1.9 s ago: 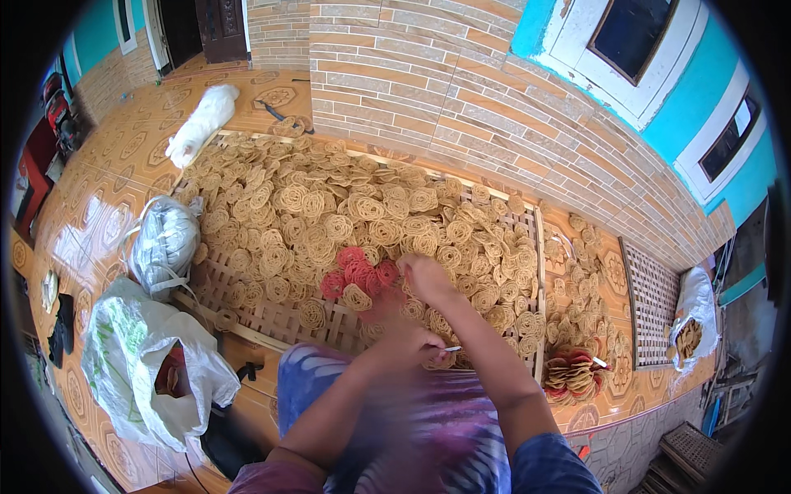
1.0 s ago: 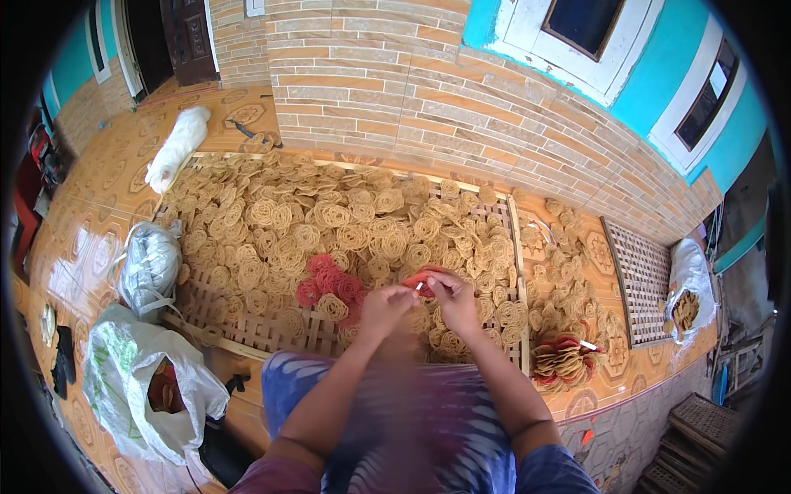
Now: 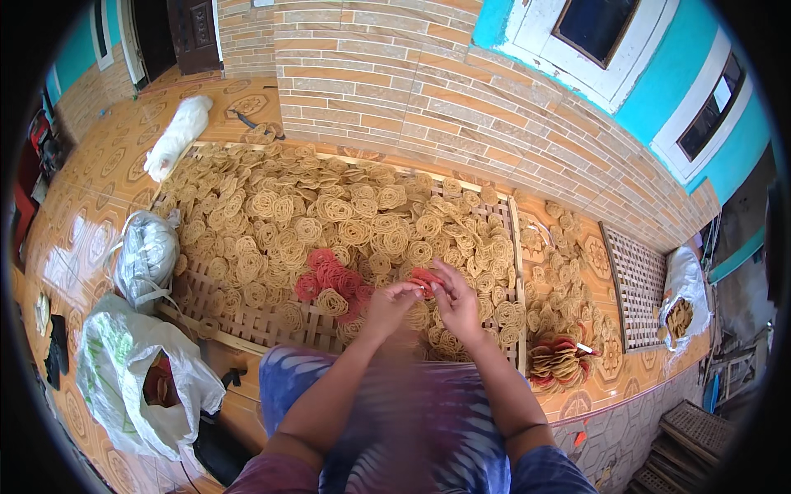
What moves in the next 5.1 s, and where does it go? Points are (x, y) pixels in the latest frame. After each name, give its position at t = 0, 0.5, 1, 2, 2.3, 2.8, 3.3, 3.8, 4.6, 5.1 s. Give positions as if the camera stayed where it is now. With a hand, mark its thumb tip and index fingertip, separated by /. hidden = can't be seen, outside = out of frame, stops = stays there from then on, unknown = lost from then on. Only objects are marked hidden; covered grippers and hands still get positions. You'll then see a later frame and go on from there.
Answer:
red spiral cracker: (424, 279) (425, 280) (426, 280) (429, 277) (426, 278) (422, 279) (422, 280) (420, 281) (422, 291) (424, 299)
right hand: (435, 287)/(435, 258) (438, 283)/(438, 264) (432, 291)/(429, 280) (442, 280)/(447, 256) (439, 281)/(440, 261) (436, 284)/(434, 270) (436, 285)/(434, 273) (434, 288)/(431, 278) (434, 301)/(430, 291) (440, 293)/(438, 287)

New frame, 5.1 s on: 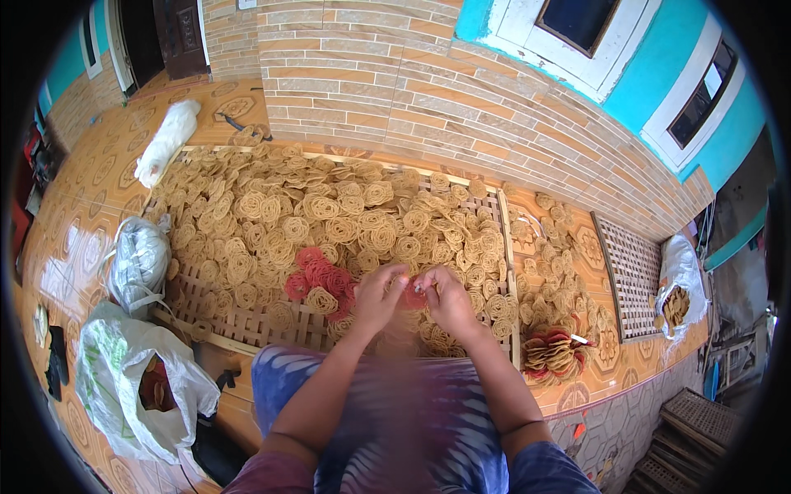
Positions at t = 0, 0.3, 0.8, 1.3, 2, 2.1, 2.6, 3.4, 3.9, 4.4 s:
red spiral cracker: (413, 294) (406, 300) (393, 296) (409, 299) hidden hidden hidden hidden hidden hidden
tan spiral cracker: hidden hidden hidden (453, 280) (428, 278) (428, 280) (439, 278) (421, 281) hidden hidden
tan spiral cracker: hidden hidden hidden hidden hidden hidden hidden hidden (409, 249) (415, 265)
left hand: (409, 281)/(406, 272) (399, 283)/(400, 280) (385, 276)/(384, 277) (414, 282)/(416, 283) (417, 283)/(420, 285) (419, 284)/(421, 285) (421, 288)/(424, 288) (420, 276)/(421, 266) (405, 279)/(407, 279) (409, 278)/(412, 278)
right hand: (429, 288)/(426, 282) (409, 319)/(403, 302) (514, 434)/(504, 418) (454, 289)/(452, 271) (429, 277)/(430, 271) (427, 279)/(427, 275) (433, 283)/(436, 265) (436, 282)/(435, 271) (424, 251)/(413, 237) (424, 268)/(418, 271)

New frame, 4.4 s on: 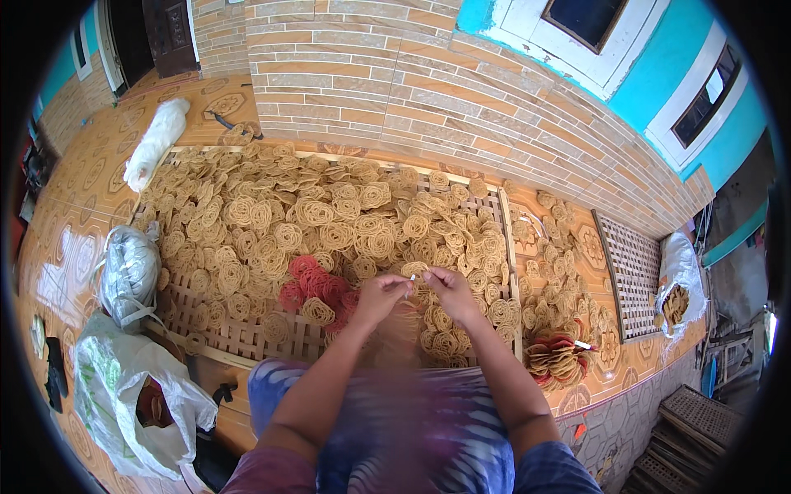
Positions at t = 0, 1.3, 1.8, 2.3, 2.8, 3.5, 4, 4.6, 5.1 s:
tan spiral cracker: (415, 272) (419, 288) hidden hidden hidden hidden hidden hidden hidden
tan spiral cracker: hidden hidden (439, 276) (434, 276) (423, 277) (418, 290) hidden hidden hidden
tan spiral cracker: hidden hidden hidden hidden hidden hidden (449, 291) (430, 281) (425, 277)
left hand: (409, 285)/(411, 285) (418, 299)/(414, 299) (413, 296)/(413, 295) (417, 291)/(417, 289) (417, 289)/(418, 288) (414, 277)/(416, 273) (420, 291)/(419, 290) stops
right hand: (424, 274)/(418, 278) (430, 292)/(431, 276) (435, 279)/(441, 268) (443, 278)/(447, 274) (433, 281)/(437, 278) (428, 288)/(435, 280) (463, 283)/(463, 271) (439, 279)/(439, 275) (434, 280)/(435, 277)

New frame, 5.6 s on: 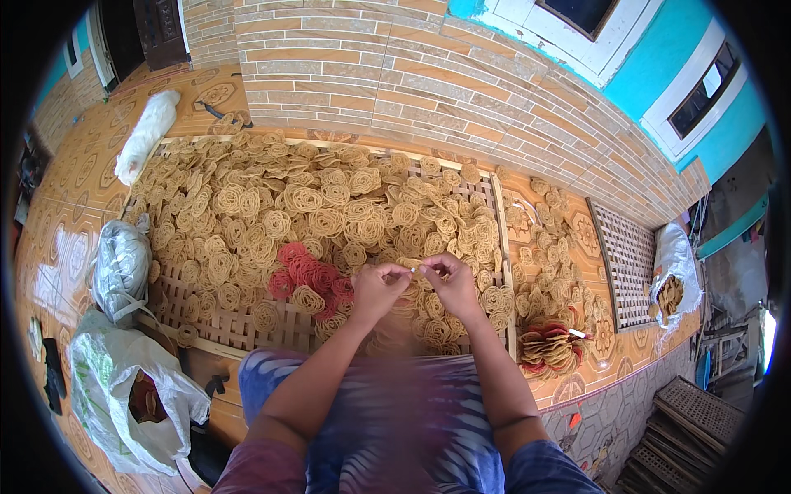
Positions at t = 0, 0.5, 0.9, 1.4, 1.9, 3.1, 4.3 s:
left hand: (410, 277)/(407, 275) (408, 275)/(406, 273) (410, 275)/(408, 273) (412, 278)/(412, 277) (410, 266)/(410, 256) (398, 263)/(401, 264) (407, 270)/(408, 269)

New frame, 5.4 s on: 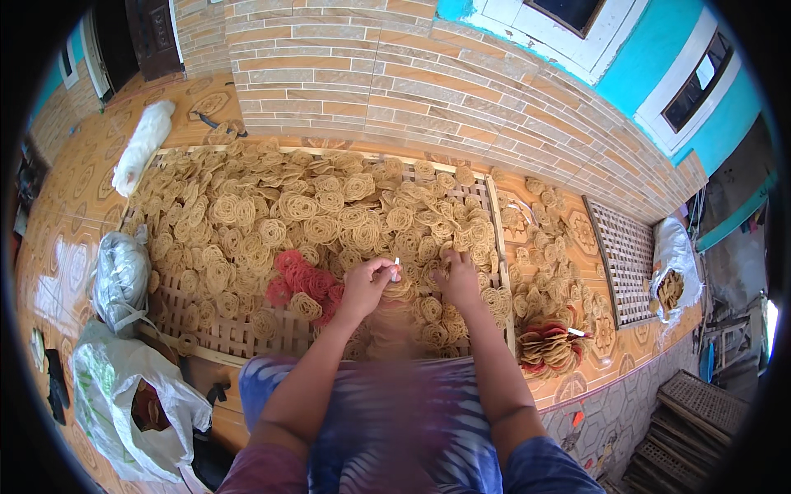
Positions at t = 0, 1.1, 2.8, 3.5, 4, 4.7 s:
string of threaded crackers: (393, 314) (392, 322) (409, 354) (349, 373) (385, 291) (370, 239)
tan spiral cracker: (442, 268) (407, 272) hidden hidden hidden hidden
left hand: (396, 269)/(399, 269) (406, 277)/(404, 274) (296, 283)/(297, 285) (339, 288)/(338, 290) (363, 218)/(362, 222) (339, 117)/(342, 120)
right hand: (436, 269)/(444, 252) (415, 273)/(412, 262) (516, 426)/(504, 432) outside (416, 429)/(414, 423) (388, 364)/(393, 367)

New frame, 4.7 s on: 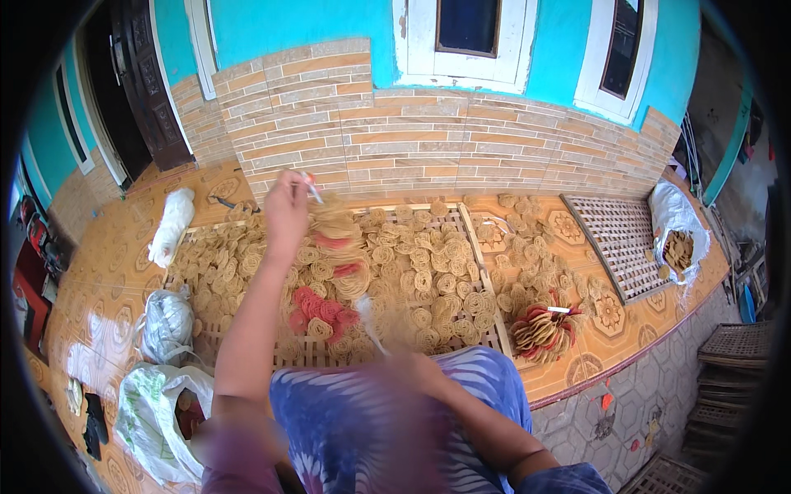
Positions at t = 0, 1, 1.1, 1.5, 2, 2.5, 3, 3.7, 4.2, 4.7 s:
string of threaded crackers: (344, 257) (358, 318) (366, 316) (381, 327) (378, 327) (379, 324) (380, 323) (382, 324) (376, 325) (357, 326)
tan spiral cracker: hidden hidden hidden (427, 282) (398, 270) (395, 277) (398, 283) hidden hidden hidden
left hand: (309, 184)/(311, 186) (353, 252)/(354, 255) (359, 264)/(361, 267) (392, 291)/(396, 290) (394, 283)/(398, 283) (390, 280)/(393, 275) (394, 282)/(394, 276) (392, 281)/(393, 281) (393, 280)/(394, 279) (397, 276)/(397, 274)
right hand: (387, 362)/(394, 367) (382, 386)/(386, 385) (385, 382)/(389, 380) (426, 285)/(433, 275) (404, 273)/(408, 271) (400, 273)/(401, 265) (405, 269)/(411, 263) (415, 261)/(415, 261) (398, 269)/(398, 262) (403, 271)/(402, 257)

